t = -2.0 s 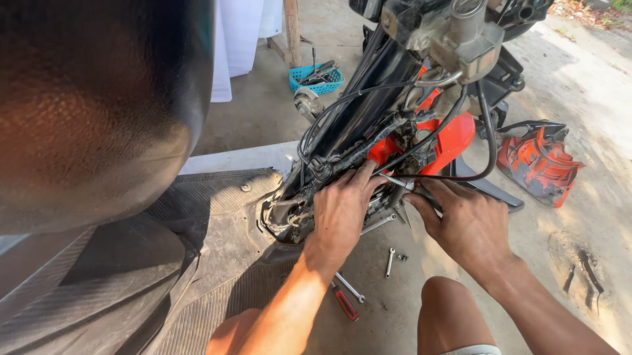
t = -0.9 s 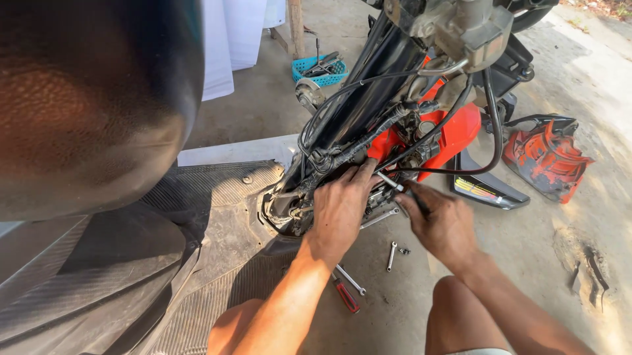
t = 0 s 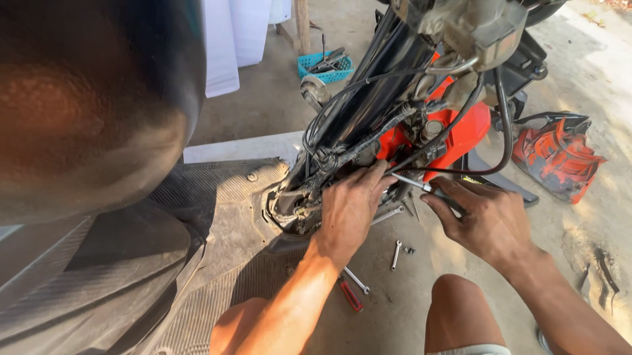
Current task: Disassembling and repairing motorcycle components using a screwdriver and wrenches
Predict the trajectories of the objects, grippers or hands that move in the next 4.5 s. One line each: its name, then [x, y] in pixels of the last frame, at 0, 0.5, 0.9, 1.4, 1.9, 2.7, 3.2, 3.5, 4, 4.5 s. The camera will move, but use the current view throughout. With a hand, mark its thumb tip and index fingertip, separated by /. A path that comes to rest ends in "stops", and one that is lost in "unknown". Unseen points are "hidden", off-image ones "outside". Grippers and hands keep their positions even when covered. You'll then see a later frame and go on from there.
amber-handled screwdriver: [436, 192] [422, 227] [361, 256] [344, 258] [330, 257] [323, 262] [320, 274] [327, 288] [321, 285] [322, 281]
dark dirty rag: [366, 156] [377, 167] [356, 179] [337, 220] [345, 217] [346, 218] [349, 219] [358, 189] [347, 182] [346, 177]
left hand: [389, 182]/[385, 163] [390, 202]/[388, 185] [362, 206]/[361, 190] [347, 207]/[352, 180] [344, 209]/[355, 180] [339, 203]/[348, 181] [343, 205]/[354, 186] [353, 206]/[365, 190] [343, 201]/[352, 182] [342, 196]/[357, 183]
right hand: [431, 197]/[439, 183] [416, 238]/[422, 219] [352, 262]/[360, 251] [332, 258]/[341, 252] [316, 254]/[325, 246] [308, 256]/[322, 251] [336, 258]/[329, 257] [347, 258]/[337, 259] [337, 253]/[330, 255] [340, 247]/[332, 253]

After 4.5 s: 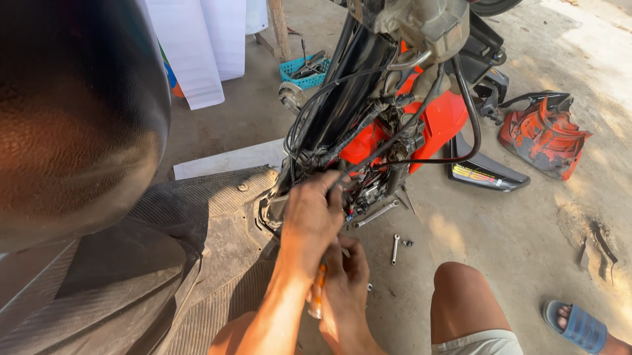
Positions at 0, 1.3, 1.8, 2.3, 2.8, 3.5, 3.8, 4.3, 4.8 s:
amber-handled screwdriver: [320, 276] [316, 286] [319, 296] [320, 290] [327, 284] [359, 223] [358, 228] [354, 227] [359, 246]
dark dirty rag: [336, 172] [335, 176] [337, 177] [335, 178] [337, 173] [342, 173] [333, 184] [336, 189] [335, 200]
left hand: [333, 191]/[347, 176] [335, 194]/[343, 179] [336, 202]/[344, 188] [332, 199]/[339, 183] [335, 192]/[338, 177] [347, 189]/[343, 170] [340, 196]/[337, 180] [341, 190]/[340, 176] [359, 201]/[349, 173]
right hand: [335, 241]/[328, 248] [331, 251]/[325, 253] [333, 256]/[325, 260] [332, 251]/[324, 257] [336, 244]/[333, 246] [363, 220]/[359, 220] [360, 222]/[356, 226] [359, 223]/[354, 226] [362, 240]/[362, 242]

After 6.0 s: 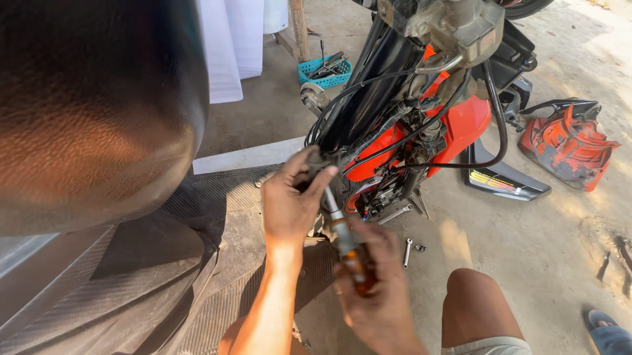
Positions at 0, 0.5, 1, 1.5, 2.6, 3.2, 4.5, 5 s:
amber-handled screwdriver: [343, 235] [405, 164] [390, 118] [388, 116] [381, 113] [382, 113] [449, 223] [444, 210]
dark dirty rag: [326, 179] [336, 168] [347, 199] [345, 199] [340, 202] [341, 206] [336, 159] [342, 175]
left hand: [332, 174]/[318, 146] [365, 171]/[357, 141] [413, 175]/[363, 141] [414, 167]/[356, 135] [406, 168]/[351, 133] [403, 166]/[350, 130] [323, 166]/[337, 134] [401, 190]/[405, 156]
right hand: [342, 273]/[349, 220] [407, 173]/[447, 148] [390, 121]/[430, 86] [383, 121]/[429, 71] [377, 117]/[411, 77] [367, 105]/[408, 78] [482, 239]/[538, 240] [461, 232]/[505, 238]

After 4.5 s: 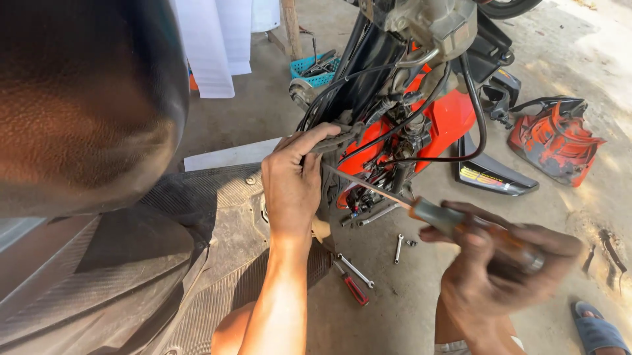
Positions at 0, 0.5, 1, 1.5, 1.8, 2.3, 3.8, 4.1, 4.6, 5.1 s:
amber-handled screwdriver: [439, 217] [435, 206] [440, 217] [410, 219] [406, 213] [421, 198] [370, 92] [361, 103] [400, 88] [384, 88]
dark dirty rag: [331, 153] [337, 169] [365, 174] [368, 170] [378, 154] [376, 147] [370, 148] [339, 156] [370, 130] [370, 130]
left hand: [318, 159]/[332, 128] [394, 185]/[398, 151] [372, 151]/[356, 142] [353, 146]/[361, 145] [349, 142]/[371, 122] [351, 137]/[365, 113] [334, 132]/[368, 132] [343, 166]/[341, 175] [405, 148]/[355, 109] [400, 143]/[344, 110]
right hand: [470, 233]/[524, 234] [451, 228]/[493, 234] [468, 249]/[504, 241] [391, 247]/[435, 216] [431, 207]/[401, 235] [460, 191]/[431, 221] [369, 105]/[386, 83] [349, 122]/[367, 112] [400, 84]/[409, 70] [377, 94]/[388, 120]

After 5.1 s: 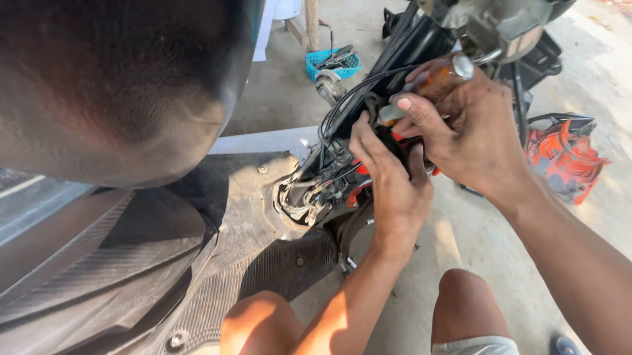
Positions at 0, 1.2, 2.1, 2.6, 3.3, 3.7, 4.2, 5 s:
amber-handled screwdriver: [410, 99] [392, 92] [384, 89] [392, 77] [377, 106] [376, 87] [385, 89] [404, 128]
dark dirty rag: [389, 138] [373, 134] [368, 131] [374, 131] [358, 130] [368, 127] [395, 149] [398, 169]
left hand: [417, 154]/[365, 116] [395, 148]/[355, 113] [390, 136]/[351, 103] [406, 138]/[360, 102] [376, 133]/[355, 111] [383, 136]/[340, 105] [417, 142]/[353, 94] [422, 167]/[365, 126]
right hand: [403, 104]/[411, 130] [381, 92]/[395, 92] [373, 92]/[387, 87] [382, 70]/[405, 74] [367, 112]/[382, 96] [364, 90]/[383, 88] [375, 94]/[388, 76] [398, 124]/[422, 126]

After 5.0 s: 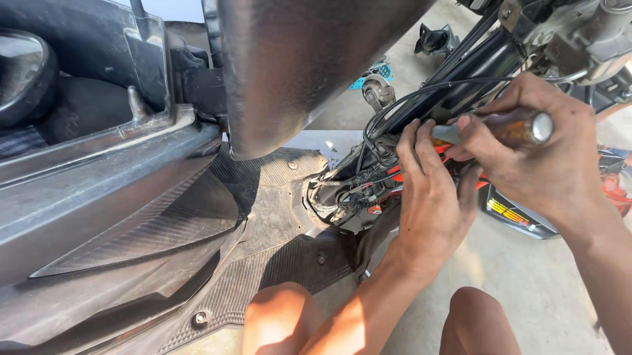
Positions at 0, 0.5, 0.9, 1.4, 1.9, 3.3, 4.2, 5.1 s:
amber-handled screwdriver: [469, 130] [438, 114] [438, 119] [478, 97] [462, 59] [433, 32] [427, 35] [488, 79]
dark dirty rag: [454, 170] [435, 171] [433, 169] [455, 151] [437, 121] [425, 107] [435, 108] [456, 133]
left hand: [478, 170]/[427, 124] [451, 165]/[406, 116] [448, 161]/[413, 124] [475, 147]/[435, 106] [456, 135]/[424, 91] [444, 111]/[406, 78] [460, 117]/[403, 87] [480, 145]/[444, 94]
right hand: [464, 125]/[489, 130] [416, 118]/[440, 118] [425, 119]/[446, 121] [464, 91]/[484, 97] [451, 53]/outside [414, 46]/[433, 36] [412, 48]/outside [466, 89]/[538, 30]

